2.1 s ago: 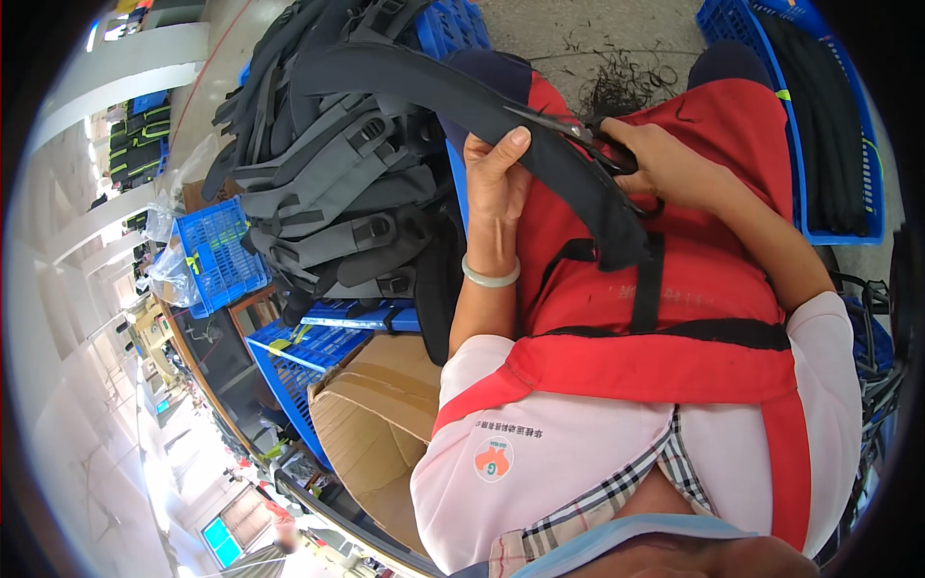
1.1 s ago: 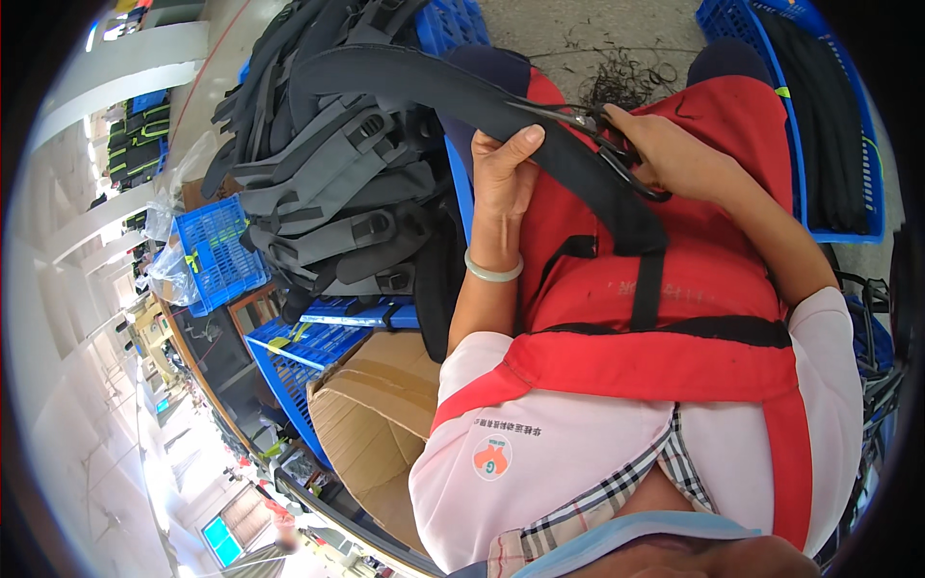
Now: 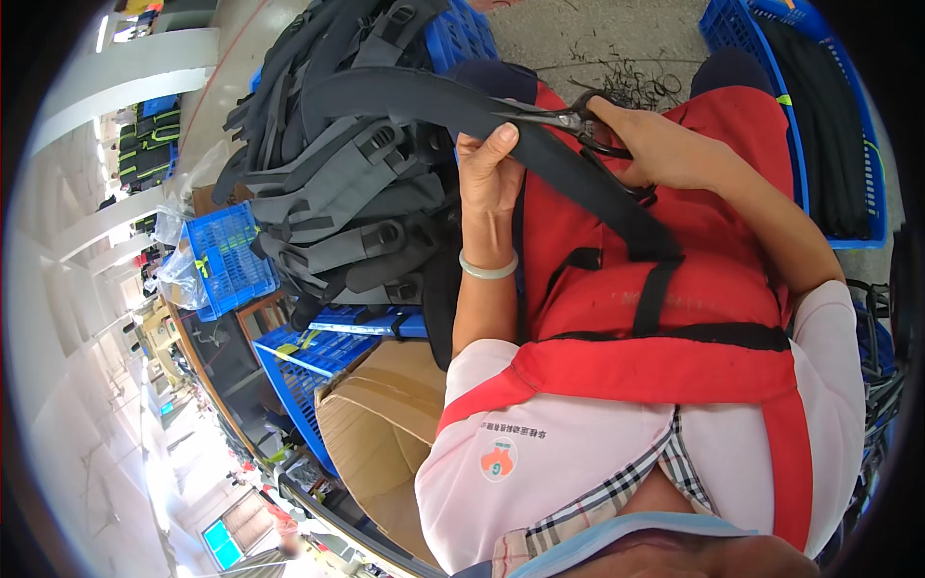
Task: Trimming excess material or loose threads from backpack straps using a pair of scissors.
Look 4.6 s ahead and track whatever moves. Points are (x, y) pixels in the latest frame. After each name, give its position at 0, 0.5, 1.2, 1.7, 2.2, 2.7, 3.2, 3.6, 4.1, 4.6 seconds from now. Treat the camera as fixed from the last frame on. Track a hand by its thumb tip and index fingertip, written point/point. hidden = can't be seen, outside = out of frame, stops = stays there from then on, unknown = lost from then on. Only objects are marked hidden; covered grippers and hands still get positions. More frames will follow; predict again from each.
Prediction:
dark padded backpack strap: (477, 113) (469, 118) (464, 111) (460, 105) (455, 101) (437, 63) (449, 62) (460, 72) (455, 84) (466, 78)
black-handled metal scissors: (572, 120) (573, 121) (562, 118) (557, 106) (555, 100) (558, 52) (564, 64) (572, 76) (589, 107) (571, 80)
left hand: (511, 130)/(500, 108) (512, 135)/(499, 115) (503, 128)/(489, 107) (495, 114)/(480, 95) (494, 113)/(478, 94) (486, 71)/(464, 57) (509, 67)/(484, 54) (515, 77)/(497, 64) (501, 90)/(485, 77) (533, 91)/(516, 77)
right hand: (613, 178)/(601, 126) (596, 156)/(596, 130) (595, 165)/(581, 118) (591, 153)/(576, 107) (586, 138)/(579, 107) (594, 101)/(588, 61) (587, 147)/(598, 82) (593, 143)/(612, 97) (592, 145)/(618, 121) (589, 141)/(602, 103)

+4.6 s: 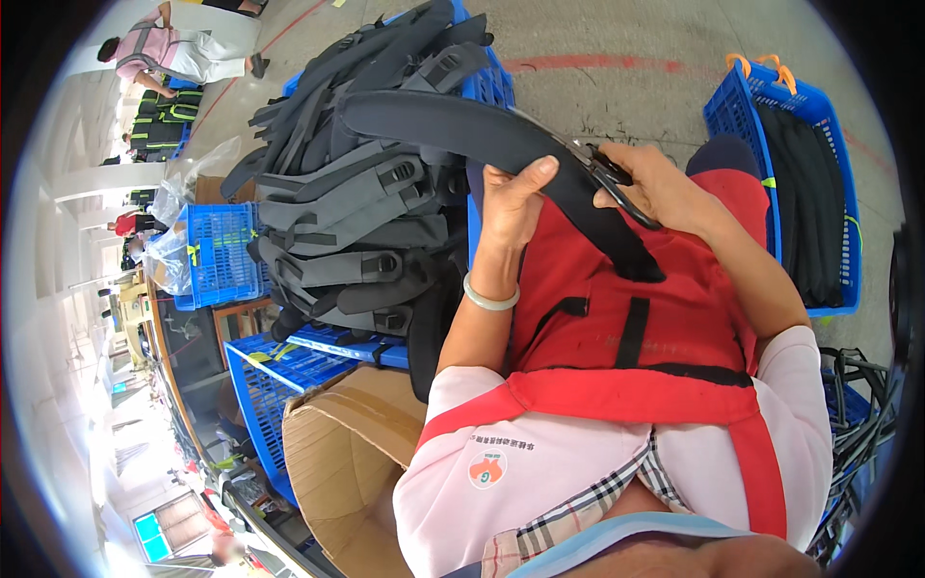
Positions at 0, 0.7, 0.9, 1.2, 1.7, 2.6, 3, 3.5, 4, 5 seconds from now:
dark padded backpack strap: (503, 139) (644, 175) (637, 195) (619, 192) (624, 199) (640, 215) (646, 222) (649, 232) (663, 251) (661, 257)
black-handled metal scissors: (587, 156) (672, 113) (655, 120) (676, 176) (685, 190) (707, 197) (718, 203) (719, 213) (732, 228) (740, 234)
left hand: (556, 161)/(545, 146) (640, 177)/(635, 154) (639, 180)/(636, 162) (615, 162)/(620, 148) (622, 166)/(628, 158) (648, 188)/(653, 179) (658, 196)/(664, 187) (665, 208)/(669, 200) (678, 241)/(684, 230) (678, 245)/(687, 233)
right hand: (593, 210)/(608, 179) (640, 133)/(655, 143) (635, 138)/(642, 152) (673, 225)/(690, 179) (683, 240)/(698, 197) (710, 248)/(726, 203) (717, 258)/(734, 211) (723, 265)/(732, 225) (747, 289)/(753, 236) (748, 291)/(763, 254)

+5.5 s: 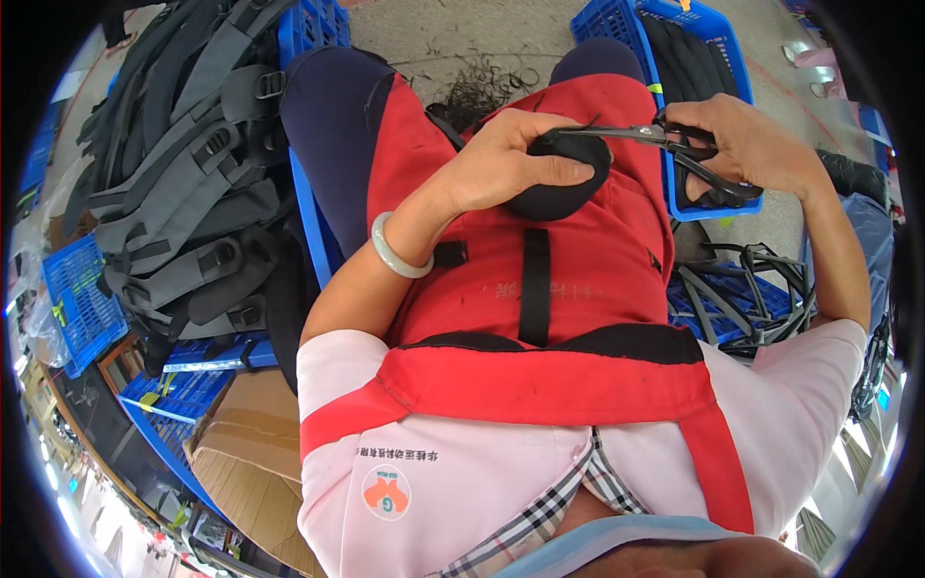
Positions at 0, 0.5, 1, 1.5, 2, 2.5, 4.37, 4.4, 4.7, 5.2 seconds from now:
dark padded backpack strap: (561, 182) (561, 187) (573, 171) (569, 140) (344, 13) (276, 71) (311, 83) stops
black-handled metal scissors: (655, 134) (655, 129) (665, 115) (601, 66) (591, 75) (503, 138) (477, 128) (477, 128) (464, 127) (459, 124)
left hand: (591, 176)/(598, 162) (590, 179)/(601, 162) (577, 168)/(587, 148) (582, 121)/(584, 91) (540, 101)/(533, 60) (393, 100)/(387, 84) (404, 125)/(396, 110) stops
right hand: (684, 199)/(697, 147) (701, 180)/(705, 127) (707, 167)/(718, 129) (583, 122)/(590, 96) (535, 122)/(547, 97) (520, 206)/(527, 155) (500, 176)/(507, 149) (500, 174)/(506, 147) (490, 184)/(493, 135) (496, 199)/(486, 128)

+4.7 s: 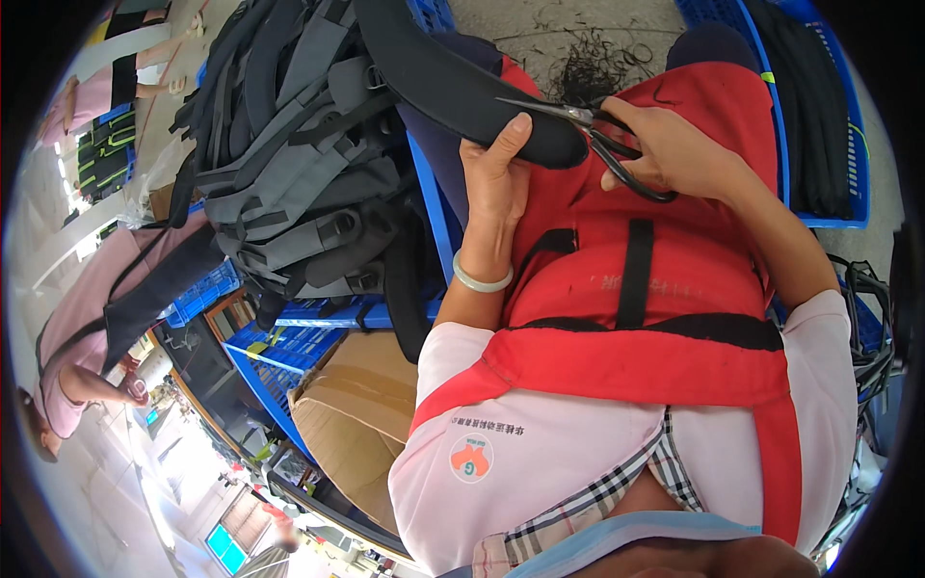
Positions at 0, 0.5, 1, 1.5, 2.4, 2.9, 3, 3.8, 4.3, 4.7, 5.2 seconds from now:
black-handled metal scissors: (582, 117) (577, 115) (585, 119) (576, 118) (566, 110) (573, 111) (568, 109) (553, 106) (560, 105) (545, 102) (553, 103)
left hand: (523, 118)/(507, 101) (520, 118)/(512, 102) (515, 119)/(504, 102) (524, 123)/(511, 106) (511, 116)/(497, 101) (475, 105)/(478, 88) (493, 106)/(482, 87) (500, 114)/(489, 96) (465, 103)/(463, 83) (489, 107)/(471, 89) (462, 99)/(462, 81)
right hand: (610, 179)/(613, 126) (615, 195)/(605, 119) (600, 176)/(620, 146) (603, 197)/(602, 122) (597, 169)/(591, 114) (597, 150)/(597, 122) (593, 154)/(593, 114) (582, 159)/(580, 106) (586, 141)/(585, 110) (574, 159)/(572, 100) (576, 143)/(575, 109)

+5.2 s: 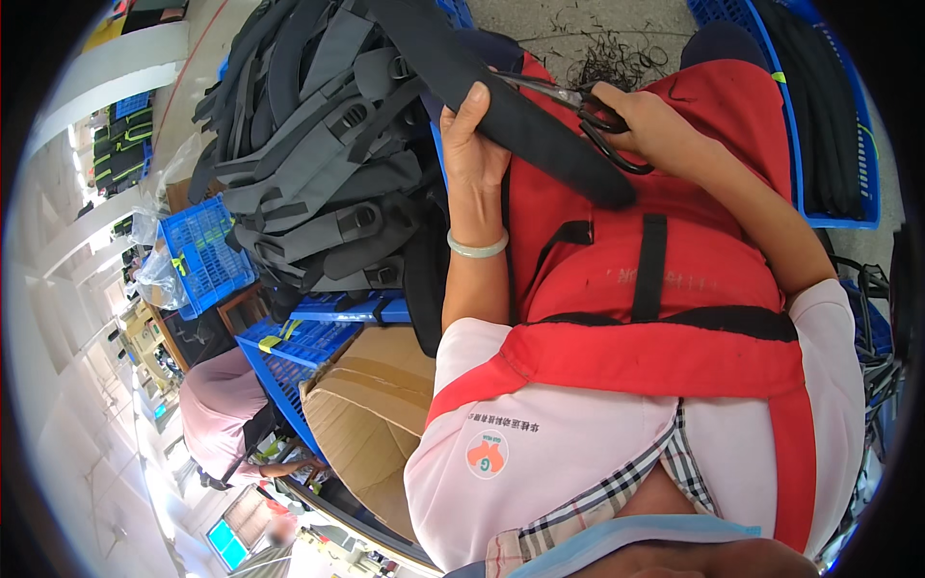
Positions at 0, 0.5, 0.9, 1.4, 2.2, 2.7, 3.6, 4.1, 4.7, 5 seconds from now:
dark padded backpack strap: (455, 75) (450, 70) (459, 79) (469, 78) (486, 83) (482, 91) (490, 90) stops
black-handled metal scissors: (572, 98) (554, 93) (576, 84) (592, 91) (611, 97) (595, 103) (579, 99) stops
left hand: (485, 90)/(485, 74) (500, 94)/(489, 75) (499, 121)/(491, 117) (499, 103)/(497, 95) (521, 104)/(513, 80) (528, 113)/(521, 85) (513, 105)/(503, 81) stops
right hand: (595, 137)/(593, 105) (584, 143)/(579, 95) (606, 116)/(602, 86) (621, 117)/(618, 80) (661, 157)/(643, 104) (640, 157)/(616, 96) (616, 132)/(602, 91) (635, 135)/(621, 100) (614, 144)/(616, 115) (621, 137)/(611, 102)

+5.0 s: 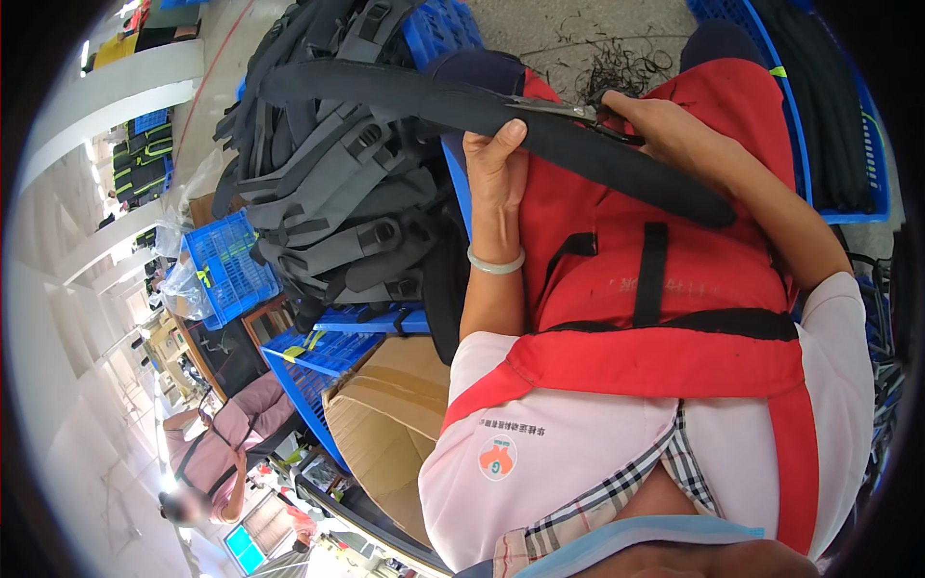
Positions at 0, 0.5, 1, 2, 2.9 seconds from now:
dark padded backpack strap: (491, 114) (492, 113) (492, 119) (503, 123) (521, 136)
black-handled metal scissors: (584, 113) (581, 113) (570, 114) (564, 110) (556, 111)
left hand: (517, 126)/(505, 104) (516, 125)/(503, 100) (516, 127)/(503, 105) (495, 117)/(484, 97) (500, 127)/(484, 106)
right hand: (622, 146)/(610, 113) (622, 150)/(602, 104) (594, 146)/(596, 118) (592, 153)/(592, 116) (596, 157)/(586, 110)

